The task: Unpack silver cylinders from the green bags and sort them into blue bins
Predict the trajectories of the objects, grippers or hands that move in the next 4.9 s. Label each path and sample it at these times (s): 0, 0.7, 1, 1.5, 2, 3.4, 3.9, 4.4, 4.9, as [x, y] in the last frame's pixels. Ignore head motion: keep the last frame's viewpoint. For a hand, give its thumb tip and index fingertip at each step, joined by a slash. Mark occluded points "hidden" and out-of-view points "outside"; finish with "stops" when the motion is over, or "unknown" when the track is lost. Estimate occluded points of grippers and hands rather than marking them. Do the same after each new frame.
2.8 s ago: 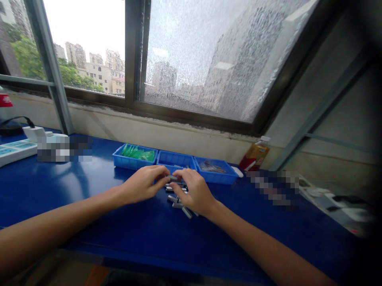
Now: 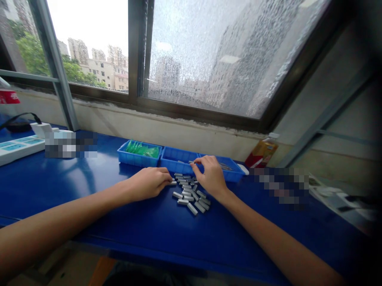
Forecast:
silver cylinder: [173, 183] [175, 177] [178, 174] [177, 174] [190, 165] hidden hidden hidden hidden
silver cylinder: hidden hidden hidden hidden [174, 177] [190, 162] hidden hidden hidden
silver cylinder: hidden hidden hidden hidden hidden [177, 190] [176, 178] [179, 173] [186, 165]
left hand: [169, 182]/[173, 183] [171, 174]/[170, 180] [175, 179]/[178, 173] [176, 179]/[174, 178] [170, 176]/[169, 178] [175, 189]/[174, 188] [173, 178]/[172, 180] [175, 175]/[175, 176] [181, 191]/[177, 185]
right hand: [193, 164]/[194, 164] [179, 181]/[177, 177] [180, 178]/[179, 176] [181, 176]/[181, 174] [189, 167]/[190, 163] [192, 164]/[194, 165] [187, 174]/[186, 164] [180, 178]/[179, 176] [188, 168]/[189, 168]

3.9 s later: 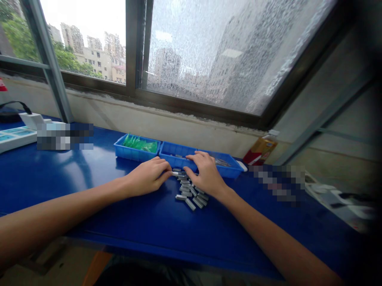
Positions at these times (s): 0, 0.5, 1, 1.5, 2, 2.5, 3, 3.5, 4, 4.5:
silver cylinder: [175, 173] [177, 169] [185, 160] hidden hidden hidden hidden hidden hidden hidden
silver cylinder: hidden hidden hidden [176, 177] [174, 171] [182, 164] hidden hidden hidden hidden
silver cylinder: [190, 204] [190, 204] [190, 204] [190, 204] [190, 204] [190, 204] [184, 200] [177, 171] [179, 168] hidden
pile of silver cylinders: [189, 189] [189, 189] [189, 189] [189, 189] [189, 189] [189, 189] [189, 189] [189, 189] [189, 189] [200, 196]
left hand: [172, 173]/[170, 175] [174, 170]/[173, 171] [179, 186]/[175, 180] [173, 177]/[171, 178] [175, 174]/[174, 172] [178, 178]/[180, 175] [177, 200]/[178, 199] [174, 169]/[172, 175] [176, 170]/[174, 172] [217, 216]/[214, 187]
right hand: [186, 169]/[185, 159] [178, 173]/[177, 171] [187, 163]/[188, 163] [182, 168]/[183, 161] [179, 172]/[179, 174] [185, 165]/[185, 166] [189, 160]/[189, 161] [177, 175]/[177, 173] [182, 169]/[182, 167] [198, 155]/[198, 155]

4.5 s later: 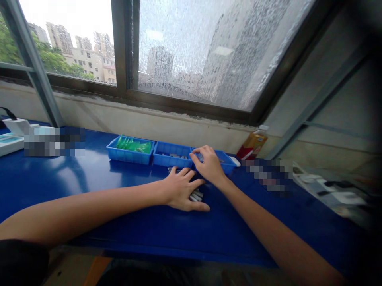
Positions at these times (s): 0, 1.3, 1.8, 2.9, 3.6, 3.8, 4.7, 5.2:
silver cylinder: hidden hidden hidden [169, 172] [171, 168] [172, 165] [185, 156] hidden
silver cylinder: hidden hidden hidden hidden hidden hidden [152, 178] [170, 166]
pile of silver cylinders: [195, 193] [169, 189] stops
left hand: [211, 211]/[208, 184] [181, 180]/[176, 175] [178, 166]/[175, 173] [163, 168]/[167, 167] [171, 163]/[171, 161] [170, 167]/[171, 164] [146, 173]/[149, 175] [166, 165]/[171, 157]
right hand: [192, 153]/[192, 154] [189, 175]/[189, 175] [180, 173]/[180, 167] [173, 173]/[172, 171] [173, 173]/[172, 169] [175, 167]/[174, 168] [187, 159]/[188, 159] [177, 169]/[176, 161]

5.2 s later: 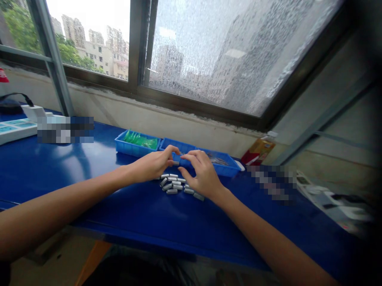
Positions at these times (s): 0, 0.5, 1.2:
silver cylinder: [176, 163] [190, 153] [181, 160]
right hand: [182, 166]/[182, 159] [193, 154]/[191, 153] [185, 159]/[183, 164]

